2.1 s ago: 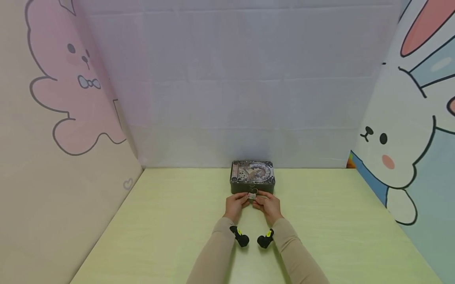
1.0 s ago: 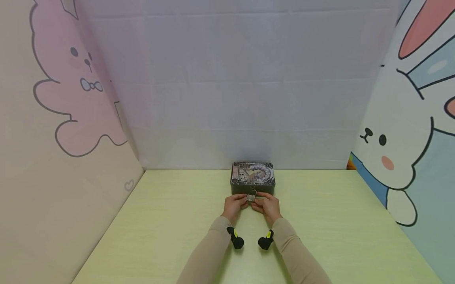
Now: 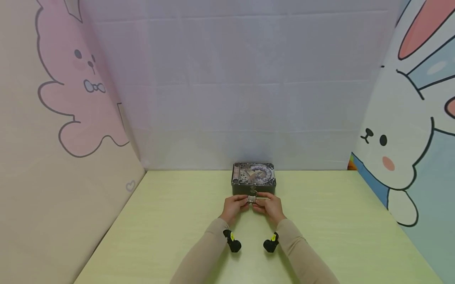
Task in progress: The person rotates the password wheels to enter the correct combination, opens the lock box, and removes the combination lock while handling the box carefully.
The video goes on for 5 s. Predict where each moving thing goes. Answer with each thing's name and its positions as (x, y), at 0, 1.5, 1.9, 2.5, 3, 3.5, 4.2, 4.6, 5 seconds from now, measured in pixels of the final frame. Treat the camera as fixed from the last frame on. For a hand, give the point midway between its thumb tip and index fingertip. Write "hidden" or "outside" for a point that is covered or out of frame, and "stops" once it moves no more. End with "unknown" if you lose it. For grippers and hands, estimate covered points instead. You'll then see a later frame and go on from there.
small silver combination padlock: (252, 199) (250, 202) (249, 204) (247, 206) (246, 209) (245, 213) (241, 222) (238, 227) (238, 233)
left hand: (247, 198) (244, 202) (243, 203) (242, 206) (241, 208) (240, 212) (236, 221) (233, 227) (233, 233)
right hand: (256, 197) (254, 200) (253, 202) (252, 203) (251, 206) (249, 209) (244, 218) (241, 224) (241, 230)

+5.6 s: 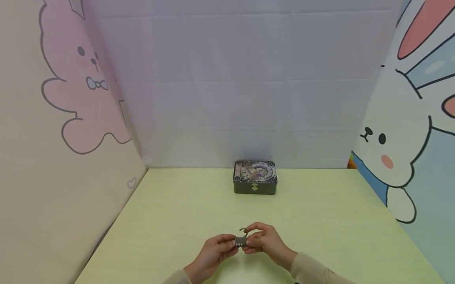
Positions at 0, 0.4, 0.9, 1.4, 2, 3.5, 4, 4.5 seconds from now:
small silver combination padlock: (240, 241) (241, 250) (243, 264) (244, 275) (244, 280) (243, 279) stops
left hand: (236, 241) (236, 249) (238, 265) (238, 276) (237, 282) unknown
right hand: (243, 238) (244, 246) (245, 257) (247, 268) (247, 274) stops

